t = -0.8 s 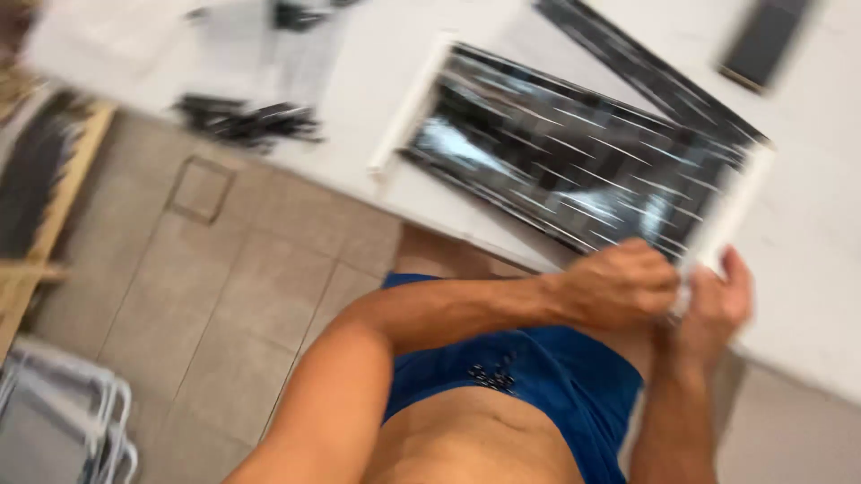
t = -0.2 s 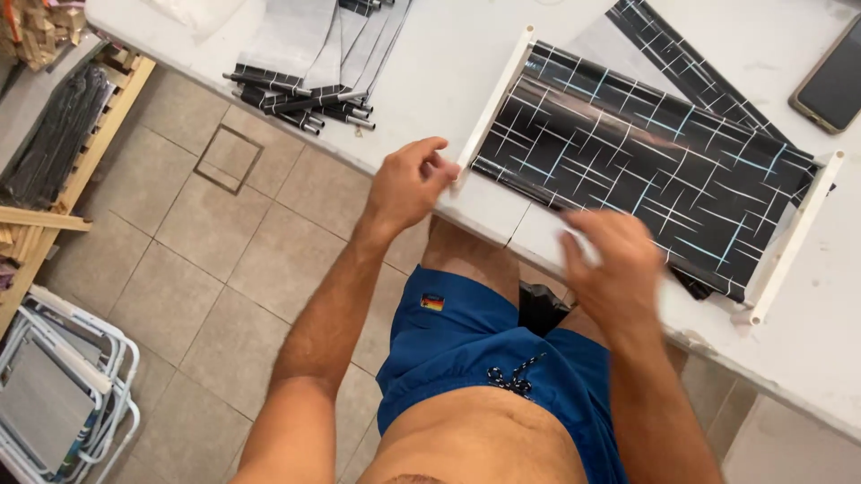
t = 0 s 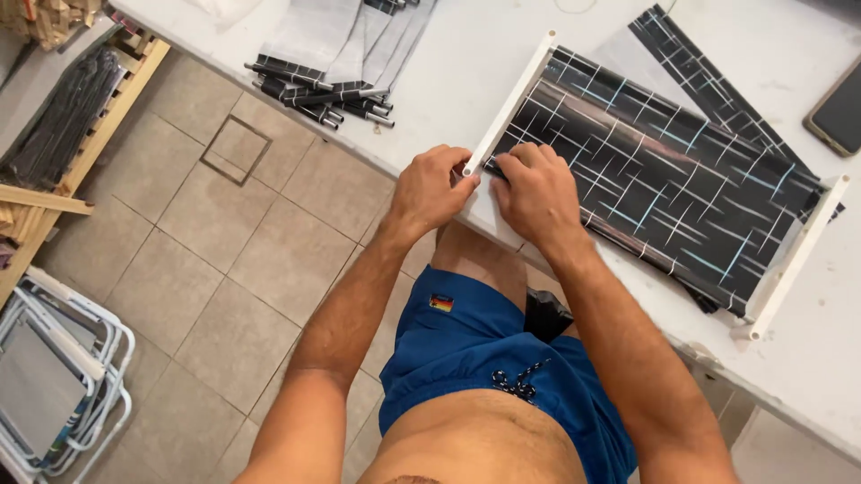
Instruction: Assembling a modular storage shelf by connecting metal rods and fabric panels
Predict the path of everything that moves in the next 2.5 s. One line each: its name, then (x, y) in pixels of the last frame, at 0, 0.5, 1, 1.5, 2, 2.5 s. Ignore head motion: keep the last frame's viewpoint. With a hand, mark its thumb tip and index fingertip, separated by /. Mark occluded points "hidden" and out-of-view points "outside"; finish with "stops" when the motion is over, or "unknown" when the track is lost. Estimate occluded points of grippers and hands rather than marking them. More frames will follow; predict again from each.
black patterned fabric shelf panel: (651, 180) (651, 177) (653, 181) (661, 182) (669, 197) (672, 201)
white plastic side rail: (510, 104) (509, 91) (509, 94) (520, 91) (527, 94) (534, 99)
white plastic side rail: (799, 257) (788, 261) (788, 268) (796, 272) (790, 299) (781, 310)
left hand: (477, 180)/(472, 159) (470, 163)/(467, 135) (470, 164)/(466, 139) (481, 158)/(475, 141) stops
right hand: (496, 178)/(499, 165) (491, 167)/(491, 158) (480, 163)/(491, 155) stops

